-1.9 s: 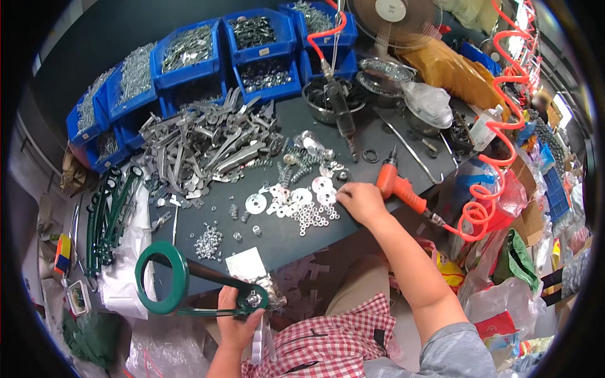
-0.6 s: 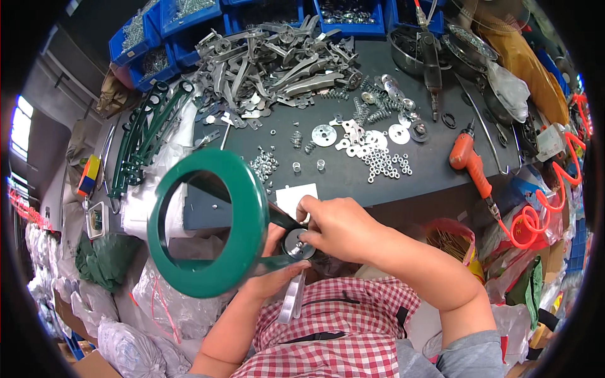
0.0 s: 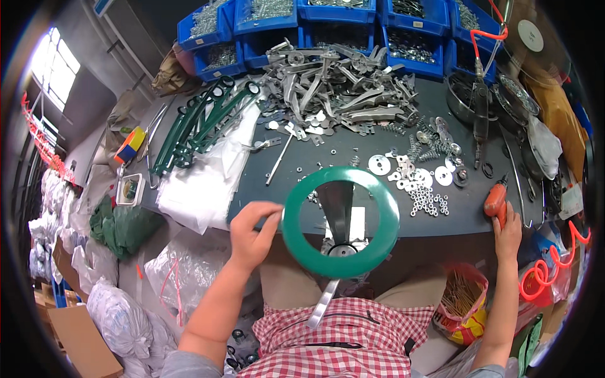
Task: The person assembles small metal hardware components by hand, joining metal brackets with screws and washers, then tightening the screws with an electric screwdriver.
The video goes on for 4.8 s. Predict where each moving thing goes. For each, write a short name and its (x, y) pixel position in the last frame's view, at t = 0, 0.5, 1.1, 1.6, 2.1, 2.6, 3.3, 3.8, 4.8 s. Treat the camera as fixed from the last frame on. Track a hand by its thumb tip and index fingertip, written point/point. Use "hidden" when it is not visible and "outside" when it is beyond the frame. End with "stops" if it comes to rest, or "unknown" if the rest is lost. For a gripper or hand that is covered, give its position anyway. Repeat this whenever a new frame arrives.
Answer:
green caulking gun frame with metal handle: (340, 234) (340, 234) (340, 234) (340, 234) (267, 253) (247, 250) (257, 254) (275, 237) (366, 224)
orange pneumatic screwdriver: (497, 203) (487, 262) (402, 303) (396, 306) (391, 299) (375, 238) (425, 234) (362, 240) (457, 276)
small silver screw: hidden (293, 194) (347, 209) (340, 216) (340, 197) (357, 163) hidden hidden hidden
left hand: (276, 214)/(277, 209) (295, 202)/(291, 194) (341, 208)/(346, 202) (332, 214)/(336, 210) (312, 244)/(321, 223) (332, 257)/(331, 234) (336, 254)/(337, 240) (332, 253)/(336, 239) (300, 186)/(299, 183)
right hand: (498, 218)/(509, 201) (466, 258)/(467, 245) (377, 302)/(386, 278) (370, 304)/(383, 276) (374, 282)/(373, 264) (350, 258)/(364, 228) (423, 271)/(414, 255) (374, 281)/(404, 269) (440, 298)/(443, 265)

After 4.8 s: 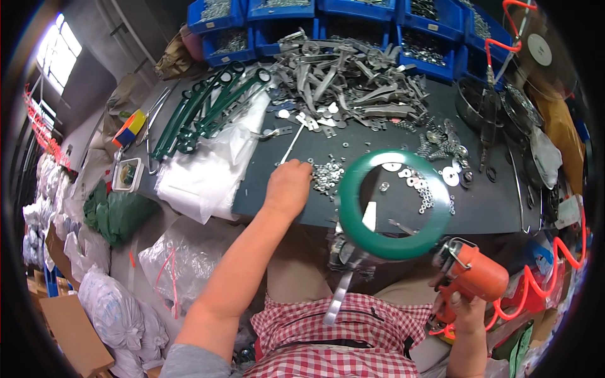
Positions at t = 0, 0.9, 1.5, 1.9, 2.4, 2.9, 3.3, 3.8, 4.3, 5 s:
green caulking gun frame with metal handle: (380, 219) (380, 219) (261, 229) (235, 232) (245, 223) (296, 230) (275, 236) (280, 233) (283, 227) (284, 233)
orange pneumatic screwdriver: (473, 272) (430, 298) (431, 261) (390, 241) (400, 244) (507, 200) (509, 205) stops
round metal plunger disc: hidden hidden hidden hidden hidden hidden hidden hidden (453, 149) (456, 168)
small silver screw: (312, 168) (353, 208) hidden hidden hidden hidden hidden hidden hidden hidden
left hand: (312, 177)/(311, 174) (342, 205)/(352, 200) (355, 276)/(351, 228) (352, 267)/(354, 238) (362, 269)/(351, 231) (359, 275)/(349, 227) stops
right hand: (451, 295)/(452, 263) (390, 299)/(404, 281) (425, 295)/(418, 268) (403, 276)/(421, 272) (425, 278)/(431, 268) (499, 216)/(512, 200) (478, 198)/(481, 189) (457, 168)/(462, 162) (456, 154)/(459, 152) (458, 162)/(458, 162)

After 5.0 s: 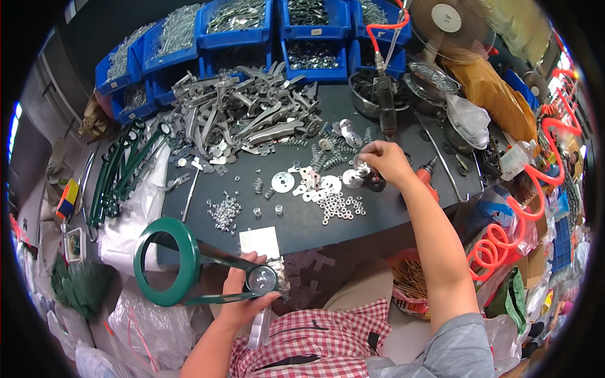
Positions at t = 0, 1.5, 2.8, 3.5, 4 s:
green caulking gun frame with metal handle: (206, 272) (91, 269) (243, 243) (249, 249) (227, 244)
black pneumatic nut driver: (386, 104) (386, 104) (422, 70) hidden hidden
flat perforated metal disc: (262, 279) (214, 331) hidden hidden hidden
round metal plunger disc: (362, 165) (189, 324) (236, 219) (250, 222) (220, 217)
right hand: (362, 159)/(363, 159) (322, 330)/(313, 311) (438, 35)/(408, 17) unknown

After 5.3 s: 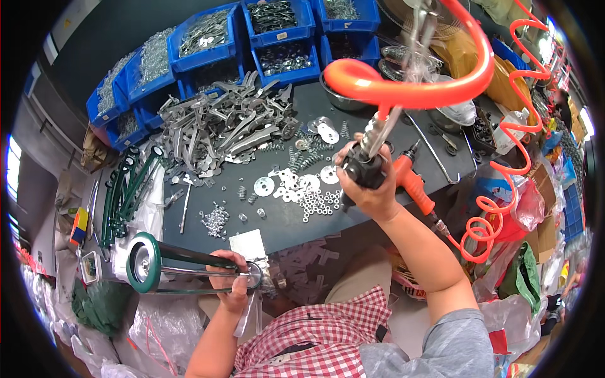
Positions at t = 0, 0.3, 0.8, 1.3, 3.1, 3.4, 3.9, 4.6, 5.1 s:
green caulking gun frame with metal handle: (192, 269) (195, 267) (188, 252) (325, 276) (308, 309) (297, 312) (246, 324) (267, 307) (222, 317)
black pneumatic nut driver: (364, 168) (382, 161) (379, 149) hidden (199, 163) stops
round metal plunger disc: (142, 263) (151, 260) (161, 206) hidden hidden hidden hidden hidden hidden
clear plastic bag: hidden hidden hidden hidden (144, 253) (143, 269) (156, 300) (175, 306) (150, 332)
left hand: (244, 278)/(227, 253) (246, 276)/(228, 252) (232, 298)/(227, 265) (192, 291)/(163, 272) (139, 254)/(139, 258) (175, 299)/(170, 299) (216, 304)/(209, 309) (135, 291)/(137, 288) (141, 295)/(144, 293)
right hand: (342, 168)/(363, 137) (360, 161)/(380, 135) (380, 160)/(396, 135) (358, 204)/(299, 200) (308, 317)/(292, 277) (298, 318)/(281, 280) (247, 339)/(233, 308) (262, 313)/(256, 299) (238, 337)/(238, 312)

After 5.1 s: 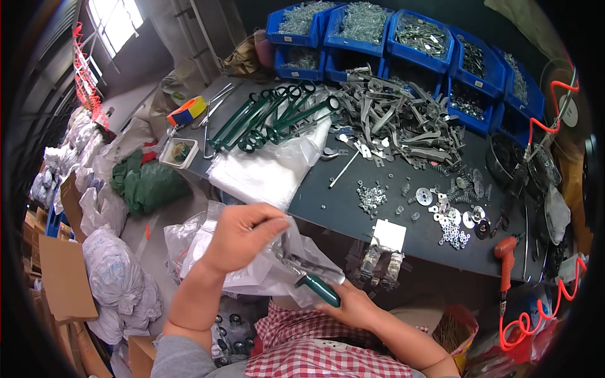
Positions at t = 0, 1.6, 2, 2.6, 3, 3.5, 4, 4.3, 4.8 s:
green caulking gun frame with metal handle: (312, 282) (229, 285) hidden hidden hidden hidden hidden hidden hidden
clear plastic bag: (260, 265) (226, 256) outside hidden hidden hidden hidden hidden hidden
clear plastic bag: hidden (334, 310) (282, 315) (319, 271) (266, 249) (200, 253) (237, 180) (263, 177) (250, 177)
left hand: (284, 224)/(286, 223) (210, 264)/(222, 258) (162, 363)/(164, 362) (292, 283)/(280, 257) (224, 236)/(225, 232) (214, 286)/(212, 284) (241, 167)/(247, 172) (263, 155)/(272, 156) (275, 174)/(277, 161)
right hand: (317, 308)/(327, 286) (373, 313)/(365, 296) (358, 314)/(349, 300) (359, 289)/(360, 270) (378, 320)/(378, 308) (382, 301)/(382, 291) (381, 283)/(380, 276) (314, 182)/(312, 173) (302, 144)/(304, 143)

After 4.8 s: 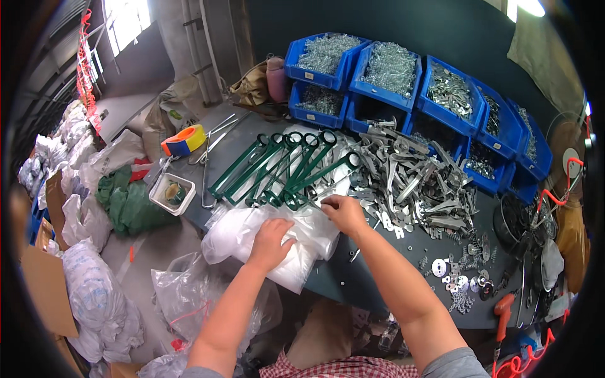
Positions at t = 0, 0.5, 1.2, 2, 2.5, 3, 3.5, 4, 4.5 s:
silver caulking gun handle: hidden hidden (387, 177) (436, 181) (363, 352) (341, 345) (375, 312) (328, 311) (316, 323)
short metal spring: (432, 290) (432, 290) (432, 290) (432, 290) (432, 290) (431, 289) (397, 329) hidden hidden
flat metal release lever: (356, 220) (356, 220) (356, 220) (356, 220) (356, 220) (356, 220) (356, 220) (356, 220) (358, 202)
hooked steel rod: (326, 196) (325, 211) (321, 226) stops
left hand: (289, 237)/(292, 224) (319, 232)/(320, 214) (288, 230)/(296, 226) (322, 323)/(329, 325) (363, 359)/(370, 346) (331, 339)/(340, 328) (385, 331)/(384, 320) (325, 327)/(329, 317) (314, 334)/(318, 324)
right hand: (321, 206)/(321, 202) (331, 218)/(331, 211) (382, 194)/(392, 183) (437, 201)/(442, 200) (382, 369)/(393, 357) (427, 292)/(430, 284) (386, 339)/(393, 327) (357, 233)/(362, 222) (363, 206)/(364, 205)

